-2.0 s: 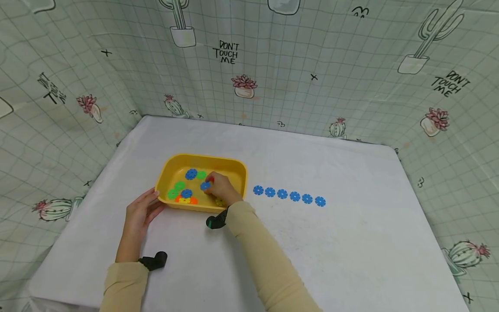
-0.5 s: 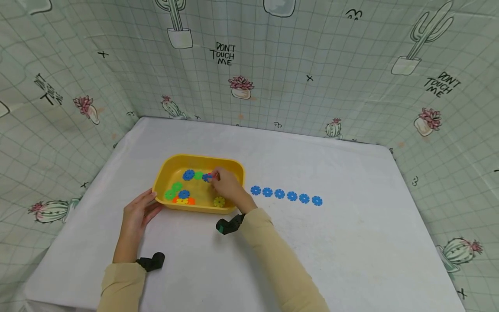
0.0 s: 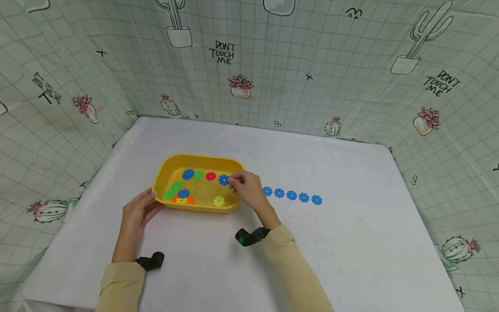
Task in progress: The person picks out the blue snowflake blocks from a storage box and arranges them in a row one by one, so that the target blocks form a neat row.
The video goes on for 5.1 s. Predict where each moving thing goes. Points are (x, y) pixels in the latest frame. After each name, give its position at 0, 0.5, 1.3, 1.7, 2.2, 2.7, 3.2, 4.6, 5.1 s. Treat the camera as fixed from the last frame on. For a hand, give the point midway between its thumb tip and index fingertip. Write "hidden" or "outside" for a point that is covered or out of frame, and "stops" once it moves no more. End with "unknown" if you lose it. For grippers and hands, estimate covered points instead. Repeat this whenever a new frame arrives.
blue snowflake block: (224, 180) (251, 187) (297, 198) (314, 200) (325, 202) stops
right hand: (231, 180) (258, 186) (303, 199) (319, 201) (331, 202) stops

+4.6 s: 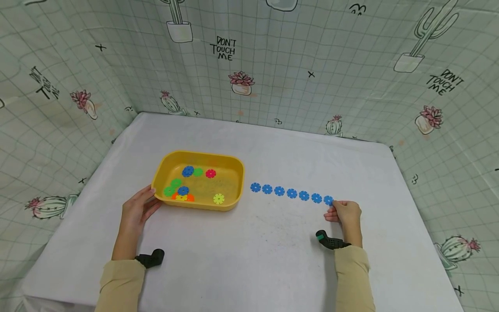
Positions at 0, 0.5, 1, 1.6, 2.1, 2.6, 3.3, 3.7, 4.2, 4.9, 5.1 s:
right hand: (333, 201) (332, 201) (315, 199) (275, 195) (235, 190) (206, 186) (188, 185) (185, 187) (184, 191) (187, 190) (189, 190)

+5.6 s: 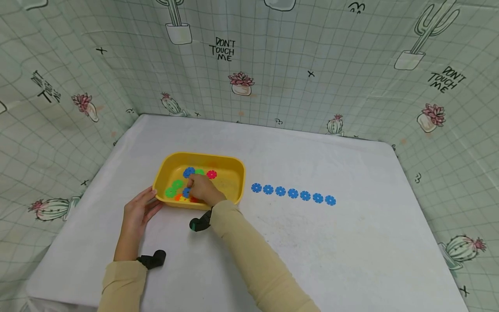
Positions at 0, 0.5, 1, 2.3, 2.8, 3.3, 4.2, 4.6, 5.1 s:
blue snowflake block: (186, 192) (201, 192) (213, 187) (292, 191) (314, 193) (338, 199) (344, 202) stops
right hand: (194, 190) (207, 190) (217, 185) (297, 189) (320, 193) (342, 198) (348, 202) stops

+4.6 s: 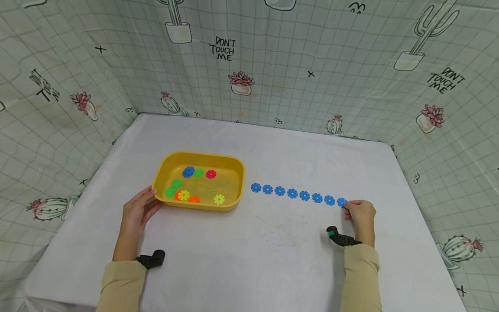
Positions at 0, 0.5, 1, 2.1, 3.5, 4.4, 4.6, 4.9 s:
right hand: (346, 204) (346, 204) (349, 201) (317, 188) (216, 181) (190, 180) (192, 178) (192, 176)

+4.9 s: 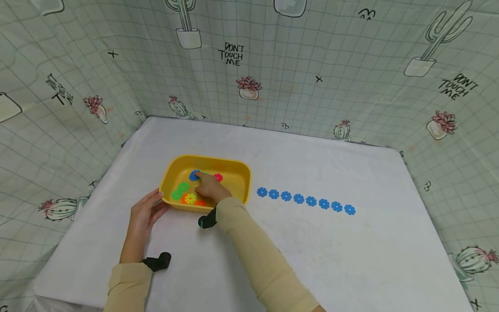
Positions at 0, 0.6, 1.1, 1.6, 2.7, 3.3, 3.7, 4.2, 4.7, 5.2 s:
blue snowflake block: (195, 175) (194, 179) (195, 190) (196, 190) (206, 192) (229, 189) (261, 194) (302, 202) (331, 208) (350, 211)
right hand: (198, 179) (198, 179) (197, 184) (199, 189) (212, 192) (236, 188) (267, 194) (307, 202) (336, 209) (355, 211)

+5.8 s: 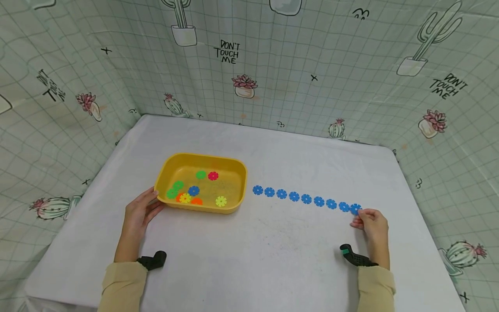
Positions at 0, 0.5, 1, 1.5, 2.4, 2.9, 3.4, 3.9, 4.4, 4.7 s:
right hand: (359, 209) (360, 209) (360, 210) (359, 211) (359, 212) (359, 212) (339, 208) (307, 205) (272, 202) (251, 198)

